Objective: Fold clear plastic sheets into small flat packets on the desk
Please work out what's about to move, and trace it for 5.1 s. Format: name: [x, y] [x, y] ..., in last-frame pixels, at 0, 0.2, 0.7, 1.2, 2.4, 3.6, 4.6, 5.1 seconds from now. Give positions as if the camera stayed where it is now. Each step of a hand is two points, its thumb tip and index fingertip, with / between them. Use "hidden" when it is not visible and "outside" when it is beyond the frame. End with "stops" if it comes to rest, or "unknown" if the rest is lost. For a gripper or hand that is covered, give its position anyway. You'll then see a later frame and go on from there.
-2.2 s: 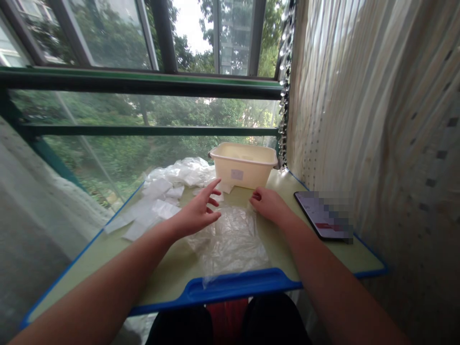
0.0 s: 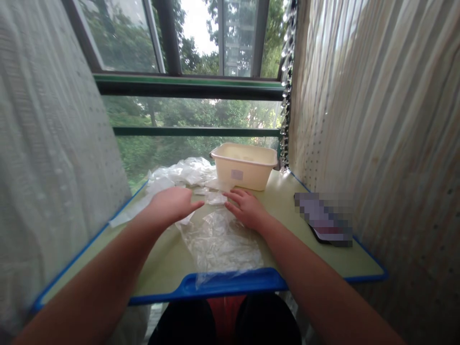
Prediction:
clear plastic sheet: [223, 243] [226, 243] [230, 234] [235, 242] [239, 239] [237, 239] [234, 237] [229, 239]
left hand: [206, 204]/[191, 209] [196, 226]/[173, 231] [207, 211]/[208, 205] [204, 218]/[204, 217] [218, 227]/[211, 228] [230, 227]/[228, 216] [219, 208]/[214, 213] [217, 212]/[215, 214]
right hand: [227, 202]/[223, 195] [228, 198]/[224, 197] [233, 200]/[236, 208] [240, 202]/[241, 199] [240, 198]/[236, 196] [243, 216]/[234, 216] [249, 203]/[247, 204] [248, 214]/[246, 211]

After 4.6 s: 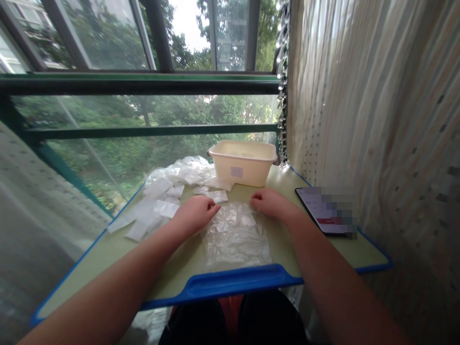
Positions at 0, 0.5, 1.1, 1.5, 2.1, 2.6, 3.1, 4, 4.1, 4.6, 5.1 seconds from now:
clear plastic sheet: [236, 235] [231, 237] [231, 225] [230, 225] [223, 221] stops
left hand: [220, 206]/[215, 212] [218, 210]/[216, 213] [217, 199]/[215, 201] [225, 211]/[220, 198] [213, 209]/[217, 201] [204, 214]/[209, 203] [207, 210]/[216, 200] [210, 225]/[217, 226] [205, 228]/[217, 224] [196, 230]/[209, 227] [218, 211]/[223, 207]
right hand: [250, 200]/[248, 202] [249, 211]/[247, 208] [248, 200]/[245, 201] [245, 195]/[243, 196] [238, 208]/[236, 209] [240, 209]/[236, 211] [243, 211]/[237, 215] [237, 211]/[228, 201] stops

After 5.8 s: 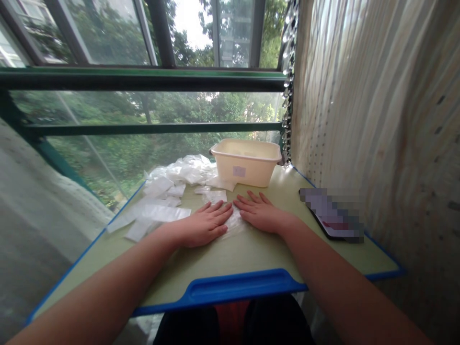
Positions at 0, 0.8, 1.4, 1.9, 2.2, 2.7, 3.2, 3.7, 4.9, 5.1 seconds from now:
clear plastic sheet: [231, 222] [218, 224] [216, 222] [217, 220] [218, 220] [217, 220] [218, 220] [216, 220] stops
left hand: [229, 228]/[236, 210] [189, 227]/[193, 224] [199, 223]/[210, 223] [206, 220]/[213, 222] [206, 220]/[214, 222] [208, 216]/[213, 215] [212, 209]/[210, 215] [197, 216]/[212, 212] [209, 203]/[206, 201] [214, 203]/[201, 212]
right hand: [240, 213]/[233, 201] [238, 214]/[233, 202] [222, 221]/[221, 214] [222, 217]/[222, 217] [224, 209]/[224, 212] [224, 207]/[224, 210] [224, 208]/[223, 210] [225, 206]/[224, 209] [223, 220]/[223, 223] [222, 221]/[222, 223]

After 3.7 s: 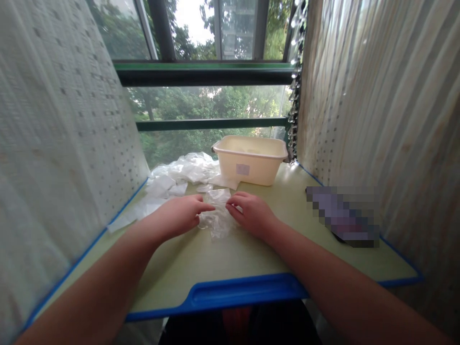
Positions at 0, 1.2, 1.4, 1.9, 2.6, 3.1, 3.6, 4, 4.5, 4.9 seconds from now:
clear plastic sheet: [219, 220] [218, 221] [218, 223] [222, 222] [223, 219] [224, 212] [229, 217] [240, 226] [242, 240] [241, 241]
left hand: [200, 215]/[215, 212] [212, 202]/[209, 200] [217, 202]/[204, 211] [211, 208]/[209, 209] [224, 208]/[216, 209] [210, 197]/[207, 198] [227, 205]/[225, 208] [231, 214]/[232, 213] [232, 230]/[241, 223] [235, 227]/[239, 225]
right hand: [229, 206]/[228, 208] [226, 221]/[227, 223] [226, 221]/[226, 223] [233, 211]/[228, 204] [230, 215]/[231, 201] [243, 203]/[239, 200] [232, 211]/[226, 209] [236, 206]/[235, 205] [225, 216]/[232, 211] [229, 209]/[240, 213]

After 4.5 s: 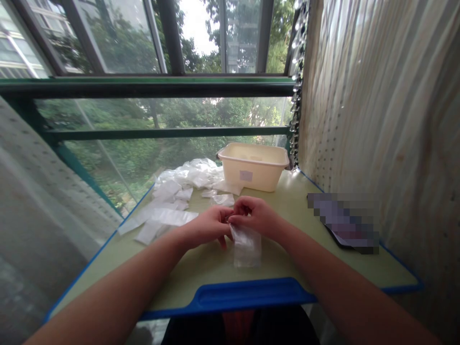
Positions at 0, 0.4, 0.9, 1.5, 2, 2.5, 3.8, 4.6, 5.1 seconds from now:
clear plastic sheet: [246, 244] [245, 245] [235, 214] [232, 208] [228, 223] [228, 239] [236, 203] [242, 222] [239, 222]
left hand: [236, 234]/[245, 228] [240, 231]/[243, 230] [231, 207]/[233, 204] [228, 204]/[232, 198] [222, 202]/[228, 206] [235, 219]/[233, 223] [229, 216]/[230, 194] [232, 238]/[235, 232] [231, 236]/[232, 232]
right hand: [229, 220]/[236, 216] [234, 214]/[244, 218] [238, 214]/[234, 205] [241, 215]/[239, 216] [245, 231]/[240, 229] [246, 244]/[240, 242] [245, 207]/[242, 202] [252, 212]/[257, 210] [250, 242]/[241, 243]

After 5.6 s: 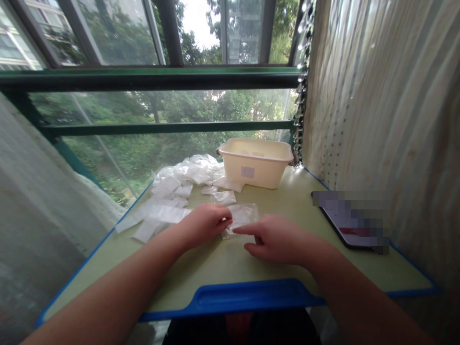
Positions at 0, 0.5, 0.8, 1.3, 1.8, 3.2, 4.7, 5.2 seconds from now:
clear plastic sheet: [241, 218] [238, 215] [240, 212] [238, 209] [235, 206] [242, 219] [241, 217] [241, 214]
left hand: [229, 222]/[229, 226] [230, 225]/[230, 230] [234, 232]/[238, 223] [231, 216]/[231, 219] [225, 209]/[225, 214] [228, 227]/[228, 228] stops
right hand: [250, 247]/[235, 234] [242, 242]/[245, 229] [241, 241]/[244, 229] [248, 221]/[247, 212] [250, 212]/[251, 214] [246, 220]/[240, 207] [250, 225]/[247, 225] [243, 232]/[243, 229]

